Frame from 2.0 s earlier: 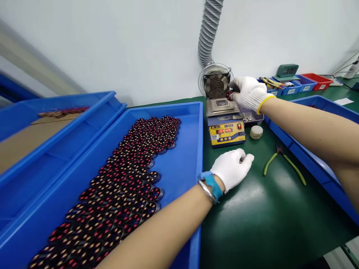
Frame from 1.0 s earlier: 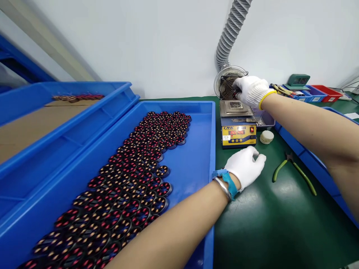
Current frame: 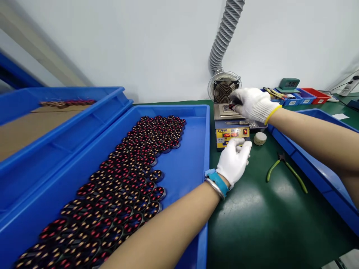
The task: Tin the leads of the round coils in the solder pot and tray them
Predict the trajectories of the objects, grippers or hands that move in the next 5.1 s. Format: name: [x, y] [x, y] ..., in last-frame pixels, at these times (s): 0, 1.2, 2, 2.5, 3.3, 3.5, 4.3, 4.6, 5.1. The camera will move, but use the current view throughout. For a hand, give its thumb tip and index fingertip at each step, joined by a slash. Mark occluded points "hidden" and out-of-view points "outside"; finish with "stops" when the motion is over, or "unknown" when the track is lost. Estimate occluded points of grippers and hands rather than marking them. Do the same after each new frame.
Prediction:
round black coil with red and copper windings: [233, 105] [231, 96] [226, 99] [235, 133] [231, 101] [230, 101] [232, 100] [252, 105] outside
left hand: [250, 143]/[246, 144] [256, 152]/[253, 156] [257, 154]/[254, 159] [239, 138]/[237, 133] [256, 158]/[253, 155] [257, 160]/[255, 160] [258, 163]/[256, 163] [260, 166]/[253, 162] [263, 174]/[251, 165]
right hand: [234, 108]/[232, 100] [231, 99]/[229, 91] [232, 103]/[228, 97] [235, 135]/[233, 120] [230, 103]/[232, 100] [229, 104]/[231, 101] [230, 101]/[232, 98] [254, 104]/[251, 104] outside

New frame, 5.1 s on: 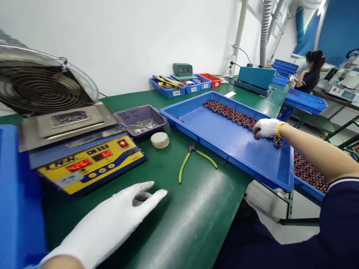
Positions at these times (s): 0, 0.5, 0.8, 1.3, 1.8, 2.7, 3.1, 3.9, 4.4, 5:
round black coil with red and copper windings: hidden [111, 241] [125, 225] [118, 196] [122, 190] [124, 188] [124, 189] hidden hidden [150, 162]
left hand: [165, 192]/[155, 187] [107, 252]/[108, 234] [132, 239]/[129, 219] [121, 195]/[127, 186] [127, 189]/[128, 173] [127, 188]/[125, 174] [130, 187]/[129, 174] unknown
right hand: [258, 136]/[254, 134] [266, 135]/[268, 130] [212, 168]/[207, 157] [150, 192]/[127, 168] [141, 192]/[124, 173] [147, 183]/[139, 178] [151, 184]/[153, 174] unknown

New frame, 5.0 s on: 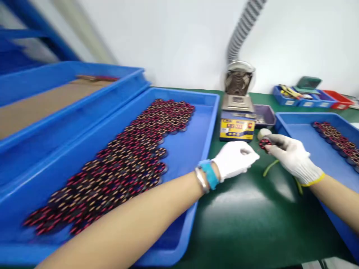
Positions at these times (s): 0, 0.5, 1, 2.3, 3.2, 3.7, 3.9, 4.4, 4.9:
round black coil with red and copper windings: [265, 143] [260, 144] [262, 144] [242, 92] [246, 128] [247, 95] [242, 95] [240, 97] [242, 93]
left hand: [263, 157]/[257, 161] [263, 151]/[254, 157] [263, 148]/[255, 156] [261, 162]/[252, 168] [246, 133]/[245, 128] [259, 154]/[257, 150] [260, 162]/[258, 159] [259, 165]/[259, 164] [258, 166]/[258, 166]
right hand: [269, 148]/[266, 140] [262, 149]/[258, 139] [262, 149]/[258, 141] [241, 99]/[244, 93] [243, 128]/[241, 128] [246, 97]/[247, 96] [242, 95]/[245, 96] [240, 97]/[244, 96] [241, 94]/[245, 94]

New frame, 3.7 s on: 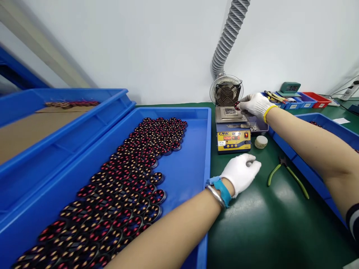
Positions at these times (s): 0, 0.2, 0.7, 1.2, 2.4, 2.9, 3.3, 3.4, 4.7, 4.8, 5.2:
round black coil with red and copper windings: hidden hidden hidden hidden hidden [229, 188] [247, 165] [247, 165] [249, 161] [250, 163] [249, 160]
left hand: [260, 163]/[257, 159] [262, 172]/[260, 168] [262, 175]/[261, 173] [262, 176]/[261, 175] unknown
right hand: [238, 108]/[239, 106] [234, 106]/[237, 107] [232, 108]/[236, 107] [233, 105]/[236, 105] outside [254, 184]/[247, 174] [255, 179]/[245, 155] [260, 180]/[246, 156] [257, 168]/[249, 158] [259, 168]/[251, 162] [259, 175]/[248, 161]

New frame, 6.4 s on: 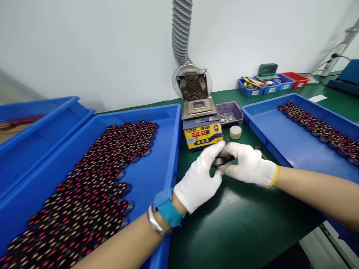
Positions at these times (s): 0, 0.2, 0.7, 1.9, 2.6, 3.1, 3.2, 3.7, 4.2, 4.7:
round black coil with red and copper windings: [220, 161] [222, 161] [229, 144] [226, 145] [223, 148] [226, 145] [225, 139] [201, 92] [198, 99] [197, 93]
left hand: [221, 168]/[222, 142] [224, 166]/[225, 149] [232, 168]/[219, 170] [229, 162]/[225, 153] [235, 164]/[231, 168] [195, 141]/[203, 153] [202, 140]/[207, 152] [230, 167]/[222, 175] [230, 170]/[224, 176] [226, 156]/[225, 158]
right hand: [224, 167]/[219, 160] [224, 167]/[221, 156] [229, 145]/[230, 140] [227, 142]/[225, 143] [224, 146]/[223, 144] [227, 145]/[227, 142] [227, 137]/[227, 134] [201, 95]/[204, 89] [197, 102]/[201, 96] [195, 92]/[202, 91]

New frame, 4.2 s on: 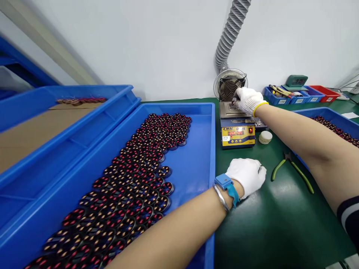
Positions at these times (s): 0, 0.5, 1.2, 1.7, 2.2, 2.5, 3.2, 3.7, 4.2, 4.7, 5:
round black coil with red and copper windings: [235, 100] [240, 95] [239, 92] [242, 93] [248, 130] [247, 103] [240, 103] [247, 96] outside hidden hidden
round black coil with red and copper windings: [231, 188] [231, 188] [231, 188] [231, 188] hidden hidden hidden hidden [235, 180] [254, 166] [266, 157]
left hand: [266, 169]/[256, 174] [265, 156]/[260, 158] [262, 153]/[257, 151] [257, 140]/[242, 131] [256, 135]/[246, 133] [266, 162]/[258, 156] [266, 176]/[261, 172] [274, 182]/[256, 168] [237, 182]/[238, 172] [264, 174]/[252, 167] [274, 164]/[259, 152]
right hand: [235, 103]/[237, 98] [240, 94]/[244, 94] [242, 101]/[240, 96] [243, 94]/[244, 92] unknown

